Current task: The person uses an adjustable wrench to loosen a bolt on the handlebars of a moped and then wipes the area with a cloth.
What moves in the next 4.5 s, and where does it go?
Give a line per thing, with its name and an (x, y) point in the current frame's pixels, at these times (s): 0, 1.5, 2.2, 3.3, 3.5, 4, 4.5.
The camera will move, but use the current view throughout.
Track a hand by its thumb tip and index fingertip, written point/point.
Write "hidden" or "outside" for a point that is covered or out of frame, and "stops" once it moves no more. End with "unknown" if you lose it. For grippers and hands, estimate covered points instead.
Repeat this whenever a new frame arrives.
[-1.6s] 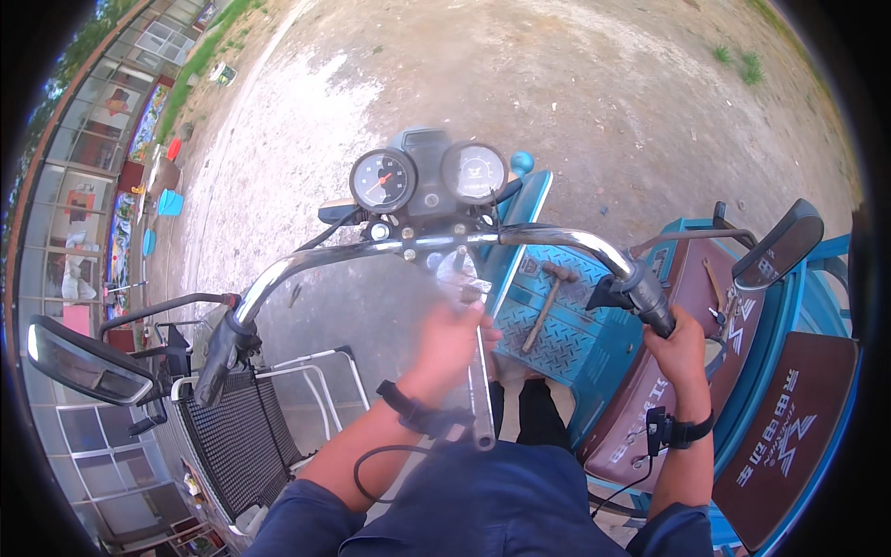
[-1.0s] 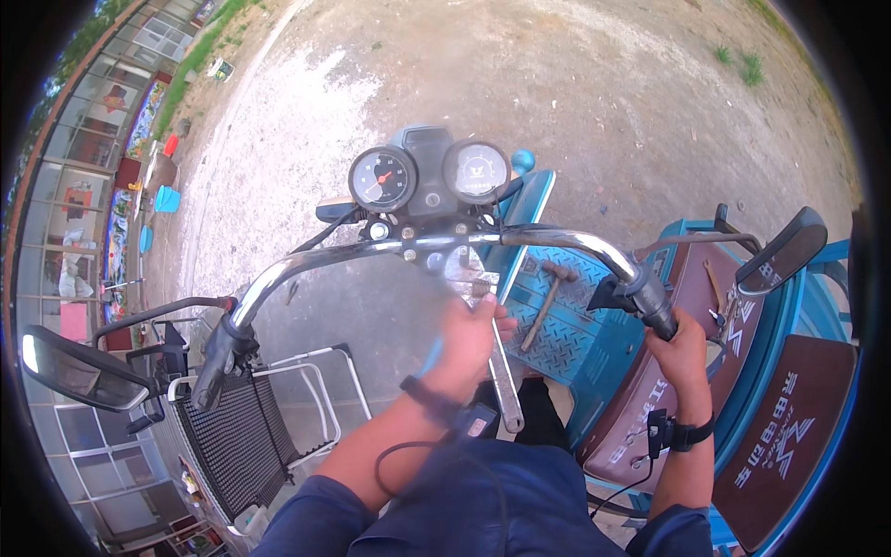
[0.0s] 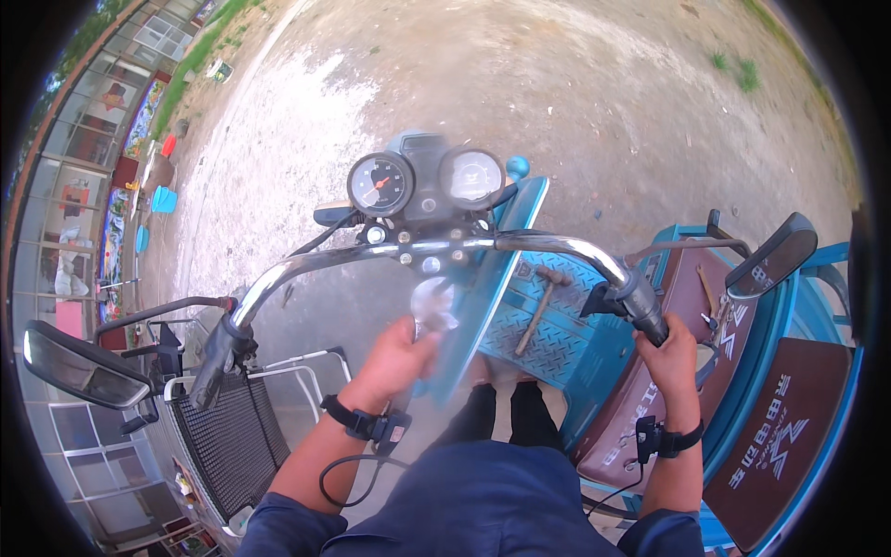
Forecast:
silver adjustable wrench: (415, 351) (517, 302) (508, 297) (520, 291) (523, 289) (523, 290) (515, 308)
left hand: (438, 337)/(436, 340) (502, 270)/(508, 275) (496, 270)/(501, 277) (505, 273)/(517, 274) (509, 271)/(516, 267) (506, 271)/(515, 268) (507, 288)/(519, 289)
right hand: (641, 337)/(657, 330) (547, 332)/(539, 339) (532, 340)/(526, 350) (557, 339)/(559, 334) (559, 348)/(572, 327) (565, 349)/(580, 319) (554, 376)/(546, 365)

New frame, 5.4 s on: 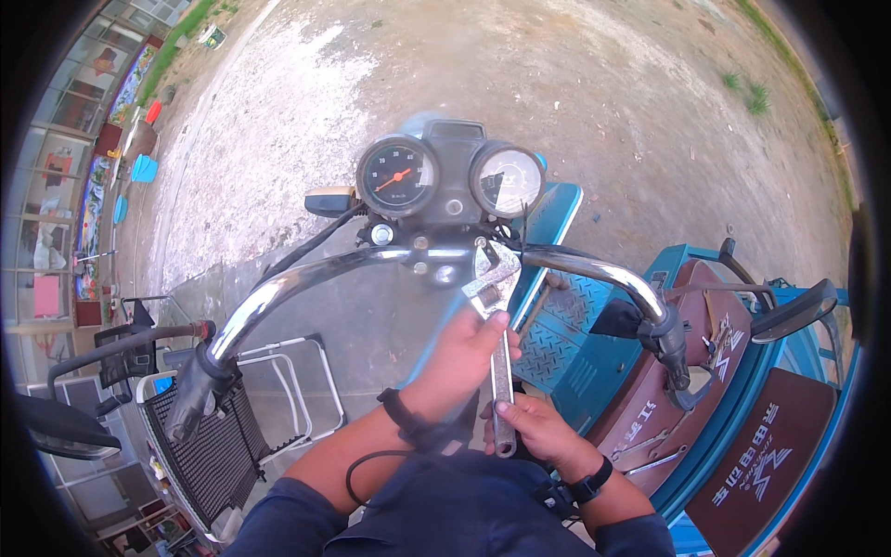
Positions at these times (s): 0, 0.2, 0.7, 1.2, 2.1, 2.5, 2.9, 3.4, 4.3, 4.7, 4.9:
silver adjustable wrench: (498, 343) (500, 347) (494, 346) (503, 342) (507, 339) (511, 346) (487, 347) (488, 344) (485, 352) (476, 348) (464, 346)
left hand: (508, 315)/(504, 324) (509, 313)/(507, 322) (502, 316)/(501, 319) (510, 314)/(508, 320) (510, 312)/(514, 316) (513, 317)/(516, 317) (494, 310)/(500, 321) (492, 314)/(495, 328) (496, 305)/(501, 315) (494, 312)/(494, 312) (486, 314)/(487, 314)
right hand: (502, 407)/(483, 420) (502, 407)/(484, 424) (491, 409)/(474, 424) (501, 401)/(487, 417) (503, 401)/(492, 421) (510, 407)/(501, 429) (471, 406)/(457, 427) (477, 401)/(466, 423) (473, 446)/(481, 413) (451, 483)/(440, 424) (444, 473)/(433, 415)

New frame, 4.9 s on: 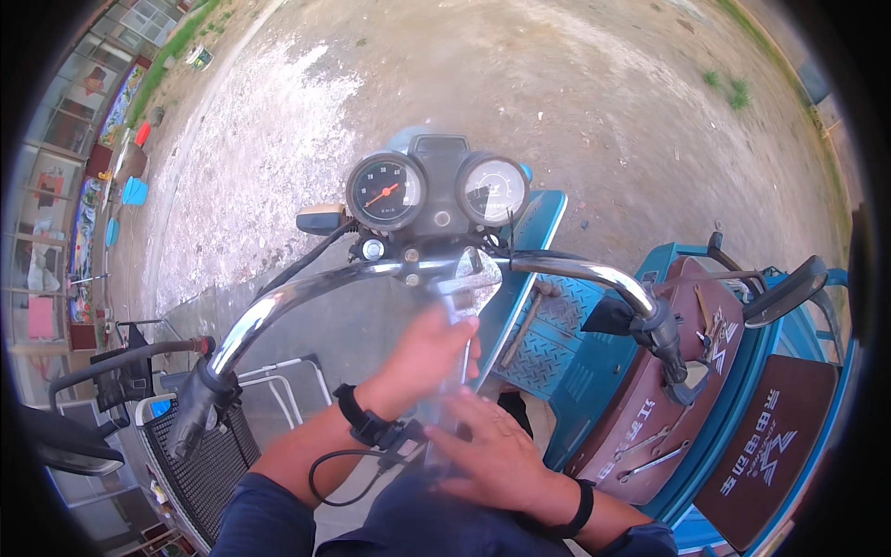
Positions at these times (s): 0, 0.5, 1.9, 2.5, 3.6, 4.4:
silver adjustable wrench: (458, 356) (475, 368) (528, 320) (522, 326) (517, 317) (515, 326)
left hand: (478, 323)/(478, 324) (486, 343)/(492, 347) (484, 295)/(491, 310) (477, 301)/(487, 314) (474, 293)/(480, 310) (385, 337)/(399, 350)
right hand: (446, 483)/(432, 426) (459, 450)/(447, 436) (543, 352)/(550, 339) (536, 362)/(548, 347) (531, 352)/(538, 342) (536, 374)/(538, 371)

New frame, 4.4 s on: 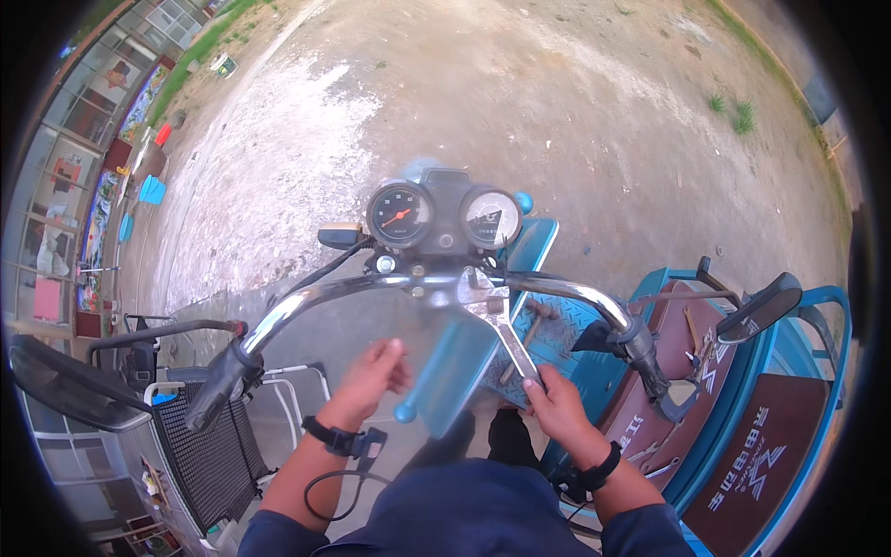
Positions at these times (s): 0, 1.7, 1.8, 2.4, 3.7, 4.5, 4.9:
left hand: (392, 341)/(404, 354) (315, 383)/(323, 388) (317, 384)/(324, 388) (388, 365)/(391, 374) (464, 311)/(472, 321) (466, 312)/(473, 321) (465, 303)/(472, 313)
right hand: (527, 382)/(530, 381) (537, 392)/(540, 412) (537, 391)/(540, 410) (542, 385)/(550, 399) (539, 391)/(550, 393) (540, 392)/(550, 397) (536, 385)/(543, 395)

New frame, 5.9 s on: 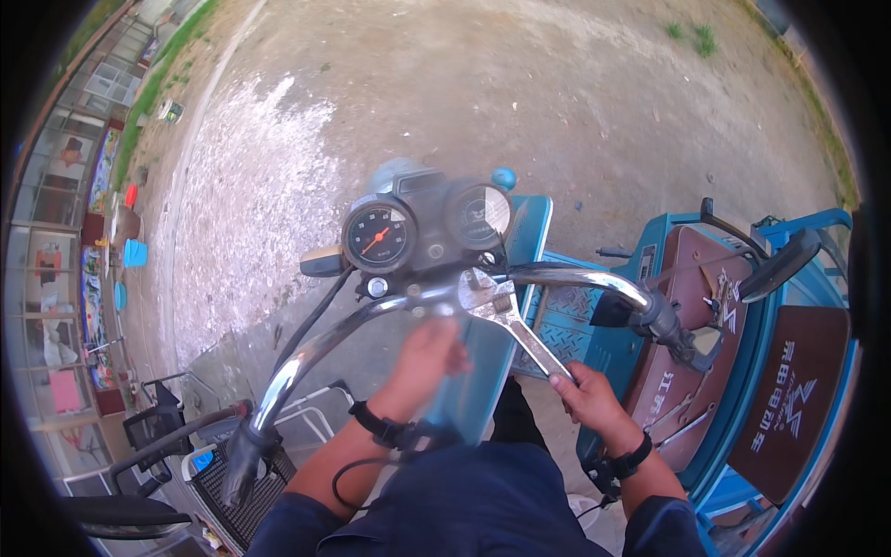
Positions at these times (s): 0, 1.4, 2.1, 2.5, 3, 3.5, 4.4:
silver adjustable wrench: (522, 334) (506, 351) (473, 360) (535, 375) (532, 350) (543, 328) (531, 331)
left hand: (446, 320)/(460, 333) (370, 330)/(371, 308) (368, 331)/(366, 306) (361, 332)/(367, 318) (358, 340)/(358, 325) stops
right hand: (552, 378)/(560, 389) (515, 397)/(503, 407) (471, 401)/(455, 410) (547, 420)/(535, 437) (556, 384)/(554, 406) (579, 353)/(577, 376) (560, 363)/(557, 386)

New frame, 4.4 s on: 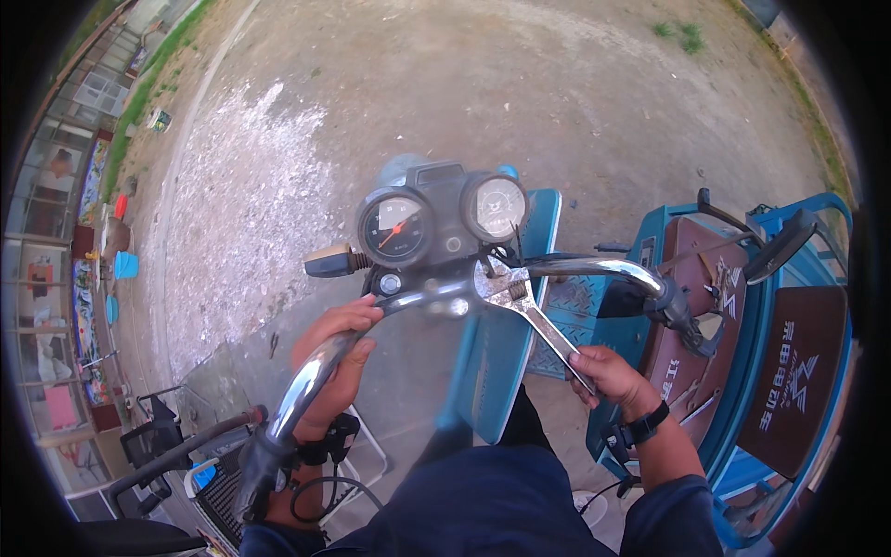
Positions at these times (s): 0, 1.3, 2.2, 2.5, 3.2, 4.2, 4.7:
silver adjustable wrench: (542, 324) (534, 363) (552, 319) (555, 308) (550, 329) (561, 327) (523, 352)
right hand: (573, 354)/(570, 378) (546, 407)/(532, 428) (591, 343)/(591, 367) (598, 330)/(604, 348) (585, 359)/(596, 381) (597, 347)/(610, 354) (544, 391)/(547, 409)

